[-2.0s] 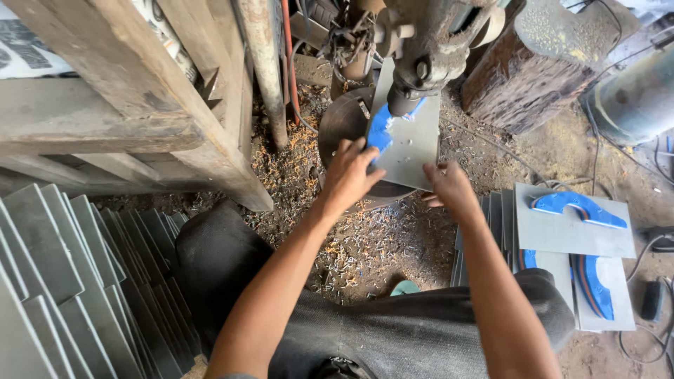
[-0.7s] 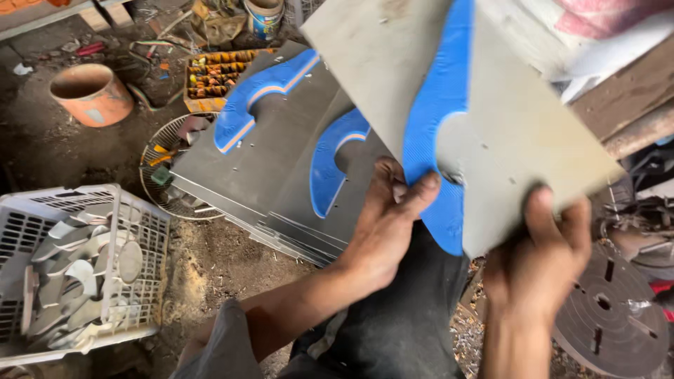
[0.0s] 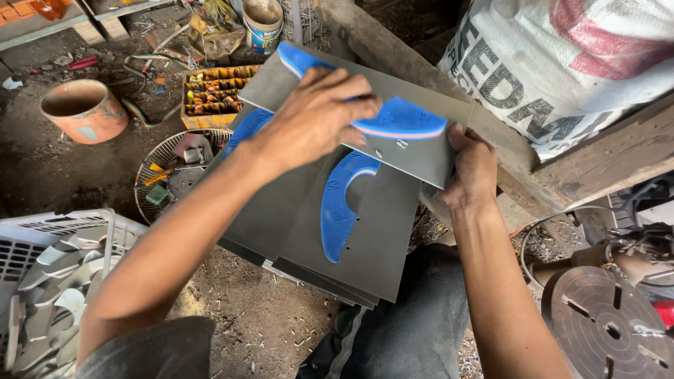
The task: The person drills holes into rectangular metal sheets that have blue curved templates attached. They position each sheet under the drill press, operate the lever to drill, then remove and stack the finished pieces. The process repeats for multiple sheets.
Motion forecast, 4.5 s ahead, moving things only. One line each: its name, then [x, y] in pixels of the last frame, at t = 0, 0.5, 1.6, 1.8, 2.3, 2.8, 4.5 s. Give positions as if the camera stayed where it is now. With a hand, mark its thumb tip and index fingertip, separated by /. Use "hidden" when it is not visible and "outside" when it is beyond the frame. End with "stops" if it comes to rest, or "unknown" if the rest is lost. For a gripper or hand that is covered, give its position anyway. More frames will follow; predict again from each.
metal sheet with blue curved template: outside outside outside outside outside outside [560, 337]
right hand: [455, 125]/[444, 119] [437, 140]/[430, 146] [567, 358]/[548, 336] outside outside outside unknown

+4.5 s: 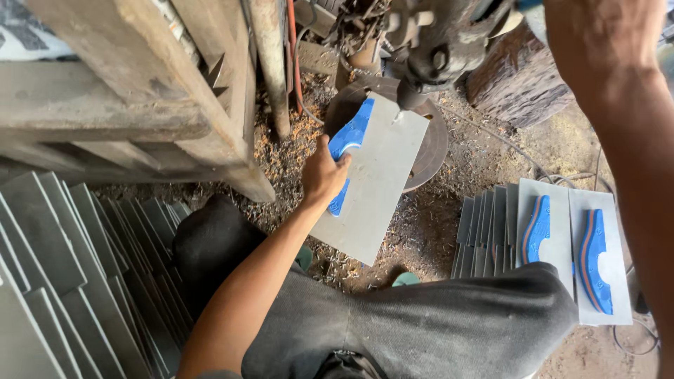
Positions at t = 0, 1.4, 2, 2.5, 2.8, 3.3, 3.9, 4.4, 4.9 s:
metal sheet with blue curved template: [369, 174] [363, 173] [369, 165] [382, 146] [382, 145] [382, 146] [382, 146] [392, 134] [394, 122]
blue drill press lever: hidden [500, 93] [577, 119] [556, 123] [548, 122] [514, 116] [515, 118] [568, 122] [563, 123]
left hand: [348, 156]/[323, 137] [332, 181]/[314, 162] [334, 168]/[319, 158] [350, 144]/[332, 136] [352, 143]/[327, 131] [352, 149]/[322, 130] [348, 157]/[321, 143] [346, 187]/[348, 159] [351, 167]/[349, 148]

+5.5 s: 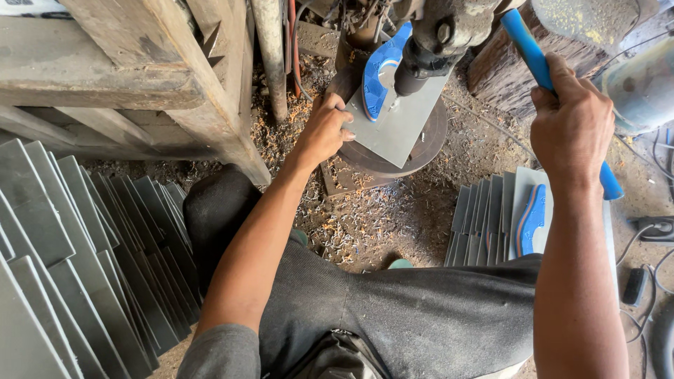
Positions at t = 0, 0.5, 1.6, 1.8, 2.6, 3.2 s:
blue drill press lever: [561, 104] [555, 101] [554, 103] [554, 100] [545, 103] [506, 84]
left hand: [351, 137]/[350, 119] [389, 164]/[352, 124] [387, 152]/[355, 119] [392, 144]/[358, 111] [398, 138]/[366, 107] [397, 139]/[364, 108]
right hand: [538, 89]/[553, 53] [534, 92]/[550, 59] [538, 95]/[550, 67] [535, 92]/[548, 61] [530, 97]/[545, 65] [498, 100]/[511, 74]

